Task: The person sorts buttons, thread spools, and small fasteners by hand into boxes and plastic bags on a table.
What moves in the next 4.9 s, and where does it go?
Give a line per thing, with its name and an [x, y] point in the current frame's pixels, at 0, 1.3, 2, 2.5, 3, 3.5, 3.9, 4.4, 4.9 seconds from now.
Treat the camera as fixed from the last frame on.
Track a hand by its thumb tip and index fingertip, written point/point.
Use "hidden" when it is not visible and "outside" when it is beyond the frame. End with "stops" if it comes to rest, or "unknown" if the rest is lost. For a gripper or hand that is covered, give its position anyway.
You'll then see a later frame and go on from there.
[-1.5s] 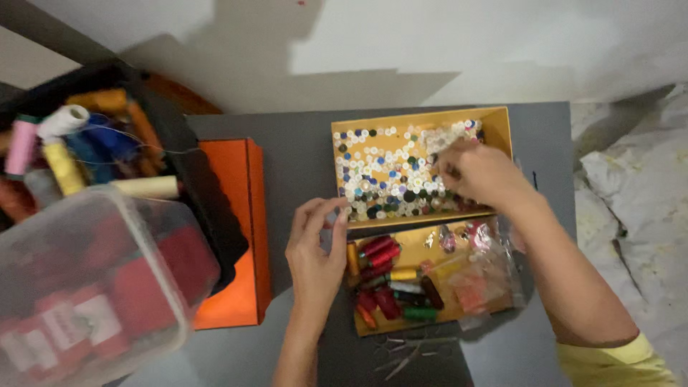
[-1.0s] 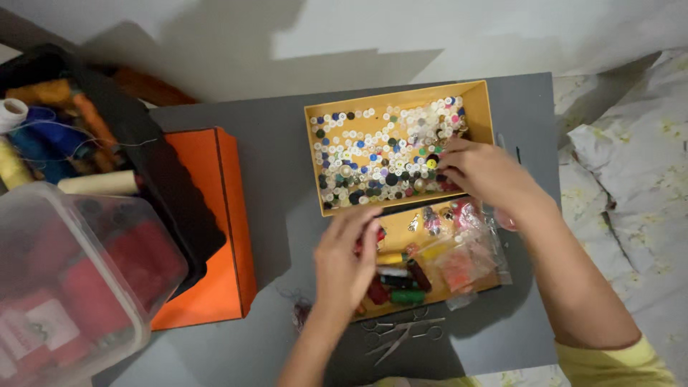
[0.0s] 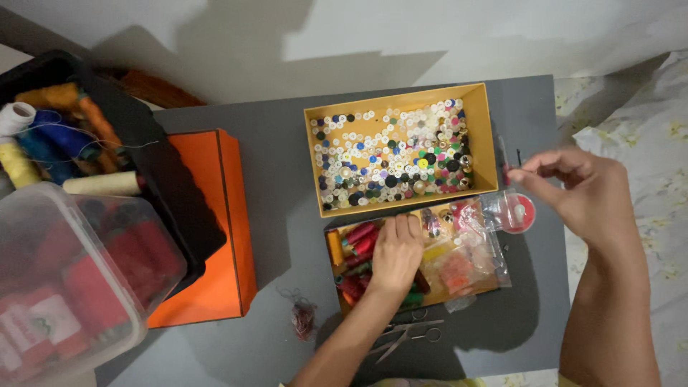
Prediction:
small clear plastic bag for fasteners: [423, 126] [419, 127] [422, 169] [416, 197] [396, 211] [429, 276] [408, 284] [391, 256] [358, 250]
bunch of small metal fasteners: hidden [360, 233] hidden hidden hidden hidden hidden hidden [390, 207]
left hand: [408, 234]/[408, 227] [354, 205]/[380, 182] [367, 189]/[384, 174] [388, 209]/[395, 202] [386, 218]/[388, 226] [418, 269]/[417, 268] [403, 278]/[380, 274] [390, 264]/[383, 236] [349, 247]/[351, 246]
right hand: [520, 174]/[526, 169] [425, 153]/[419, 132] [448, 167]/[438, 154] [445, 206]/[437, 192] [414, 249]/[402, 232] [408, 237]/[385, 237] [430, 250]/[421, 231] [403, 243]/[398, 238] [388, 215]/[409, 217]

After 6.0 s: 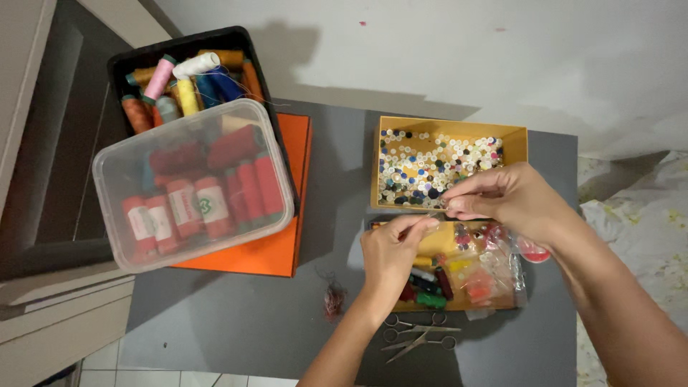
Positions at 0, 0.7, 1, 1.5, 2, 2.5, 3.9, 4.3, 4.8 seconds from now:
small clear plastic bag for fasteners: [432, 223] [434, 220] [435, 221] [441, 222] [446, 222] [446, 223] [419, 213] [377, 214] [383, 213]
left hand: [429, 222]/[429, 218] [432, 223]/[432, 221] [431, 222]/[434, 217] [434, 218]/[437, 212] [436, 213]/[443, 207] [440, 218]/[444, 209] [414, 212]/[420, 200] [363, 213]/[370, 200] [368, 215]/[375, 205]
right hand: [458, 205]/[449, 197] [452, 211]/[444, 203] [451, 211]/[439, 202] [449, 215]/[441, 200] [463, 200]/[459, 191] [459, 200]/[450, 188] [429, 208]/[424, 189] [437, 237]/[423, 216] [425, 226]/[420, 221]

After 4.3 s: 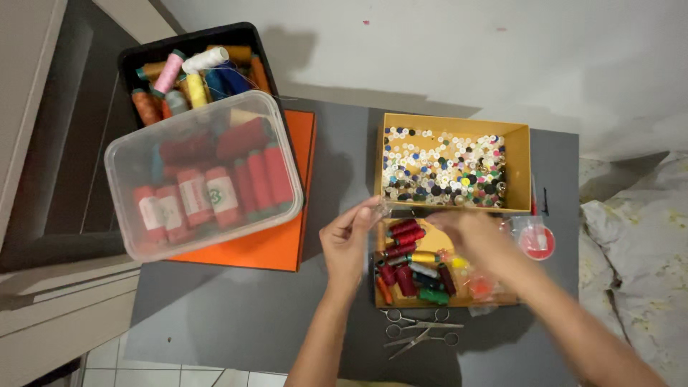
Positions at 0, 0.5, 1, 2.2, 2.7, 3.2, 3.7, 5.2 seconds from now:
small clear plastic bag for fasteners: [382, 212] [387, 212] [385, 210] [365, 209] [382, 195] [407, 188] [363, 190] [413, 183]
left hand: [368, 211]/[374, 198] [372, 213]/[379, 204] [376, 212]/[381, 203] [358, 214]/[364, 205] [372, 197]/[379, 190] [400, 193]/[405, 186] [353, 192]/[359, 187] [401, 188]/[403, 178]
right hand: [439, 236]/[426, 216] [426, 226]/[421, 221] [418, 225]/[417, 220] [409, 168]/[412, 165] [415, 174]/[418, 171] [413, 181]/[411, 177] [456, 220]/[439, 203] [443, 173]/[443, 166]

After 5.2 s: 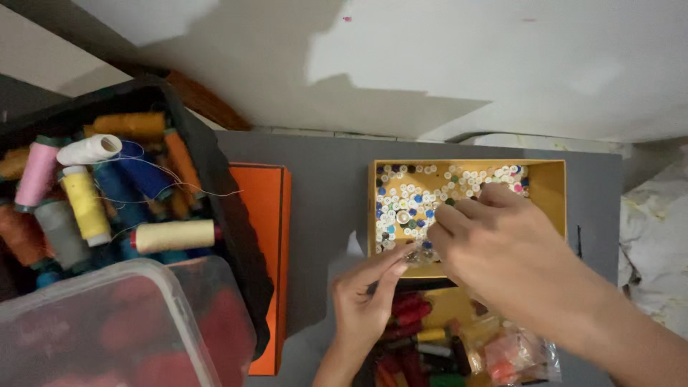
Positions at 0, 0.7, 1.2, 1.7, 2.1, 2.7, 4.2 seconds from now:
small clear plastic bag for fasteners: [417, 255] [408, 321] [424, 363] [411, 329] [413, 320] [411, 321] [407, 312]
left hand: [400, 263]/[403, 246] [389, 305]/[404, 298] [440, 386]/[443, 375] [436, 348]/[433, 331] [436, 337]/[436, 316] [435, 334]/[436, 315] [433, 323]/[416, 313]
right hand: [461, 257]/[462, 248] [436, 352]/[428, 330] [462, 383]/[452, 369] [535, 224]/[538, 228] [571, 224]/[563, 185] [513, 233]/[500, 222] [452, 312]/[449, 291]

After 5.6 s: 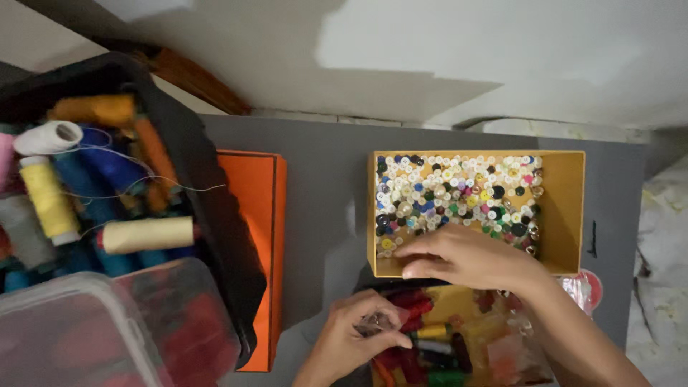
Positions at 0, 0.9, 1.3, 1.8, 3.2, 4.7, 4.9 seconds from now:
small clear plastic bag for fasteners: [374, 324] [357, 334] [342, 357] [363, 342] [389, 273] [434, 303] [446, 313]
left hand: [410, 339]/[393, 324] [393, 349]/[375, 332] [382, 370]/[365, 351] [399, 355]/[383, 343] [423, 272]/[415, 267] [473, 318]/[460, 303] [488, 330]/[469, 310]
right hand: [406, 273]/[395, 254] [407, 295]/[402, 283] [347, 249]/[341, 200] [463, 256]/[448, 251] [566, 211]/[552, 197] [527, 301]/[519, 283] [512, 322]/[507, 308]

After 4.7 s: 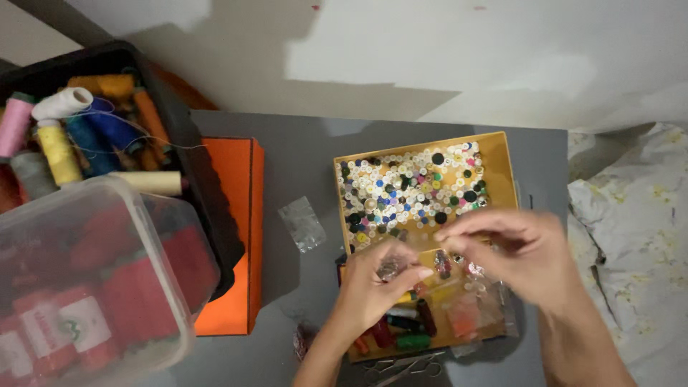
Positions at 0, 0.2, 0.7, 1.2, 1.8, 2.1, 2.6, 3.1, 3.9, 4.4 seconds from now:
small clear plastic bag for fasteners: [393, 266] [403, 271] [390, 274] [365, 269] [362, 260] [364, 256] [395, 245] [416, 252] [336, 245] [324, 234]
left hand: [426, 274]/[416, 264] [437, 280]/[422, 267] [425, 282]/[413, 270] [395, 271]/[386, 269] [391, 262]/[378, 257] [394, 257]/[383, 253] [428, 249]/[413, 240] [449, 259]/[434, 245] [367, 242]/[358, 239] [354, 231]/[343, 229]
right hand: [461, 246]/[453, 231] [447, 260]/[439, 246] [550, 184]/[538, 173] [495, 169]/[485, 152] [484, 191]/[481, 187] [498, 205]/[494, 207] [483, 192]/[476, 172] [467, 236]/[461, 214] [416, 235]/[389, 233] [399, 246]/[372, 253]

